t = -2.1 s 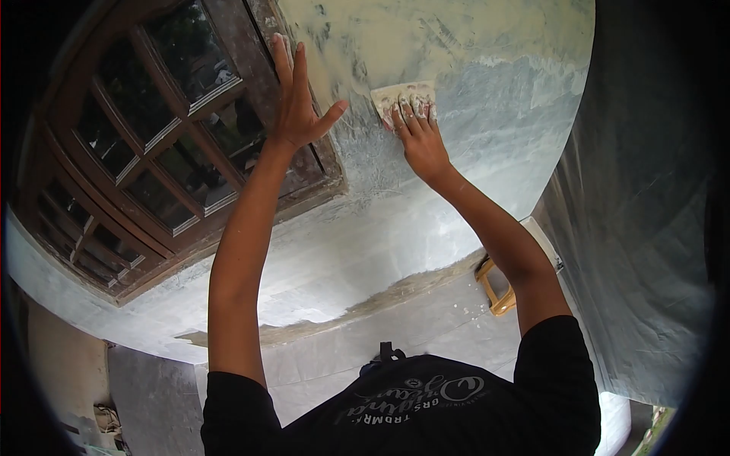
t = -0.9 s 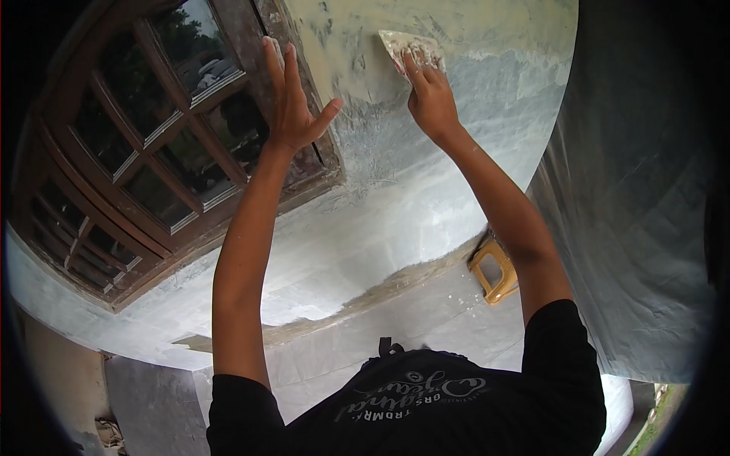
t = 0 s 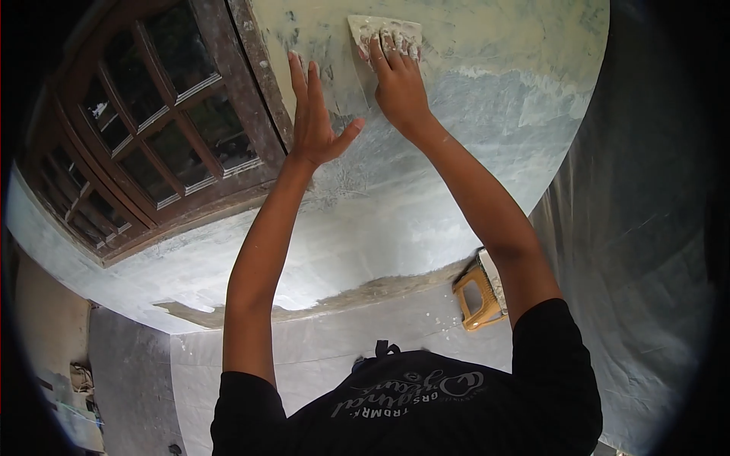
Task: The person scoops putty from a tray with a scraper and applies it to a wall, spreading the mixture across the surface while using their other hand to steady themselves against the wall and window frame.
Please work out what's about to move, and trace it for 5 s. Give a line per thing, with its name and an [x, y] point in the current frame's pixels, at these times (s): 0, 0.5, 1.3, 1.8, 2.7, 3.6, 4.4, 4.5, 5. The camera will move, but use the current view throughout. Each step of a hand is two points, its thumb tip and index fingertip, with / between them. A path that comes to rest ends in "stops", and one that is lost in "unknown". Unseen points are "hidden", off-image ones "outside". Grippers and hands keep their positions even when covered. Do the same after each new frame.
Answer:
putty-covered red scraper: [386, 38] [397, 123] [437, 108] [427, 103] [440, 115] [460, 110] [420, 118] [443, 61] [407, 108]
right hand: [384, 74]/[374, 40] [409, 156]/[390, 129] [444, 145]/[430, 115] [428, 130]/[419, 109] [443, 143]/[434, 121] [464, 133]/[453, 115] [421, 139]/[412, 116] [445, 96]/[440, 67] [404, 137]/[397, 115]

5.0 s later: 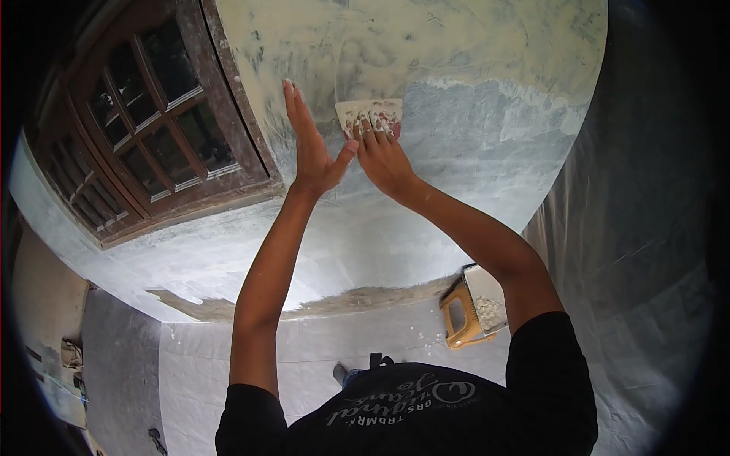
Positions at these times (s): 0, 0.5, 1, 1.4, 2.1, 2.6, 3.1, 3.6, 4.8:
putty-covered red scraper: [371, 120] [405, 25] [402, 86] [413, 110] [405, 101] [424, 23] [395, 87] [369, 126] [429, 23]
right hand: [367, 149]/[360, 127] [392, 53]/[389, 25] [409, 120]/[398, 89] [410, 140]/[403, 116] [402, 131]/[394, 107] [422, 52]/[411, 21] [408, 121]/[388, 91] [377, 158]/[362, 140] [438, 51]/[414, 23]

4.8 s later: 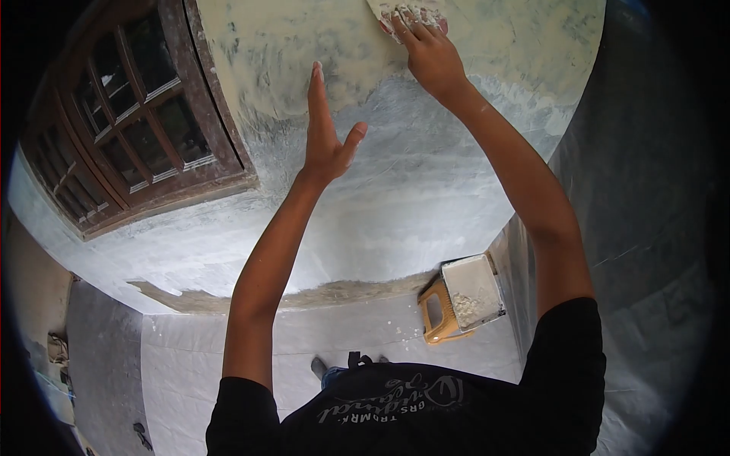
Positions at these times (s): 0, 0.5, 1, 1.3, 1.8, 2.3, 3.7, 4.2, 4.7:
putty-covered red scraper: [408, 15] [404, 144] [389, 43] [404, 137] [426, 65] [432, 114] [442, 97] [456, 46] [454, 78]
right hand: [417, 44]/[393, 14] [412, 168]/[396, 145] [389, 74]/[375, 47] [415, 163]/[397, 137] [424, 94]/[413, 69] [440, 141]/[424, 118] [440, 128]/[432, 106] [454, 75]/[445, 48] [459, 115]/[450, 83]

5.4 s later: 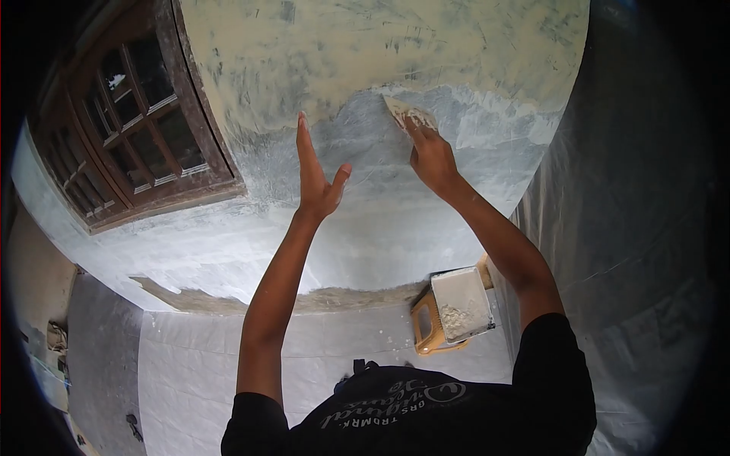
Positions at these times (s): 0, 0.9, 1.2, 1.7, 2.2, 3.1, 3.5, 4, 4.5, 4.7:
putty-covered red scraper: [409, 115] [415, 112] [426, 108] [445, 111] [460, 147] [491, 299] [476, 328] [469, 332] [463, 330] [460, 331]
left hand: [353, 163]/[301, 118] [373, 160]/[323, 107] unknown
right hand: [416, 146]/[407, 120] [428, 141]/[413, 115] [447, 129]/[437, 108] [457, 123]/[457, 108] [468, 157]/[467, 144] [496, 303]/[497, 299] [481, 328]/[483, 324] [473, 331]/[476, 328] [467, 329]/[470, 327] [465, 330]/[466, 329]

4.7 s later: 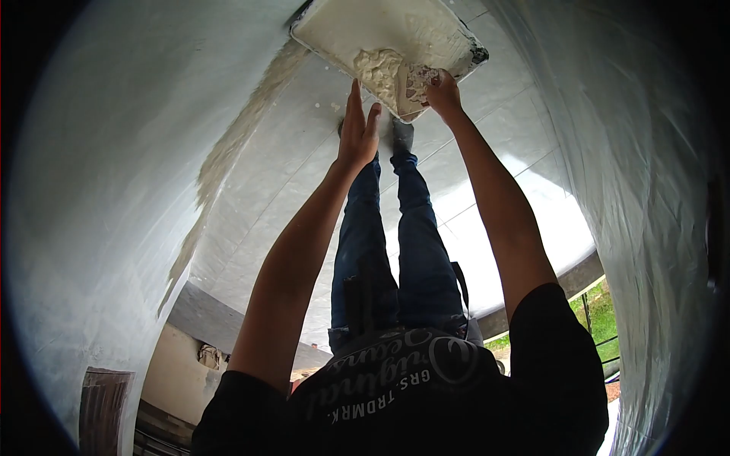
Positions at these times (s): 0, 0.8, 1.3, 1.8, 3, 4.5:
putty-covered red scraper: [417, 88] [418, 89] [421, 88] [423, 81] [485, 68] hidden
right hand: [425, 83]/[428, 76] [429, 88]/[433, 77] [434, 94]/[433, 75] [438, 90]/[438, 69] [505, 96]/[493, 52] unknown

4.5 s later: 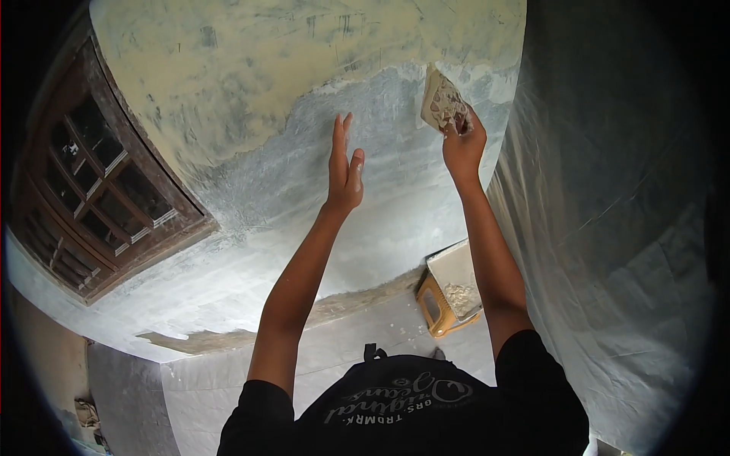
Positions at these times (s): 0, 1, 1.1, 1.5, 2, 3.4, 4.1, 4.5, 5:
putty-covered red scraper: [444, 104] [394, 46] [381, 57] [369, 82] [368, 100] [363, 111] [364, 91] [369, 19] [364, 113]
right hand: [448, 122]/[450, 99] [393, 70]/[399, 42] [372, 85]/[377, 57] [378, 112]/[377, 78] [372, 127]/[359, 103] [374, 131]/[356, 112] [374, 117]/[356, 92] [378, 53]/[362, 21] [379, 143]/[362, 113]

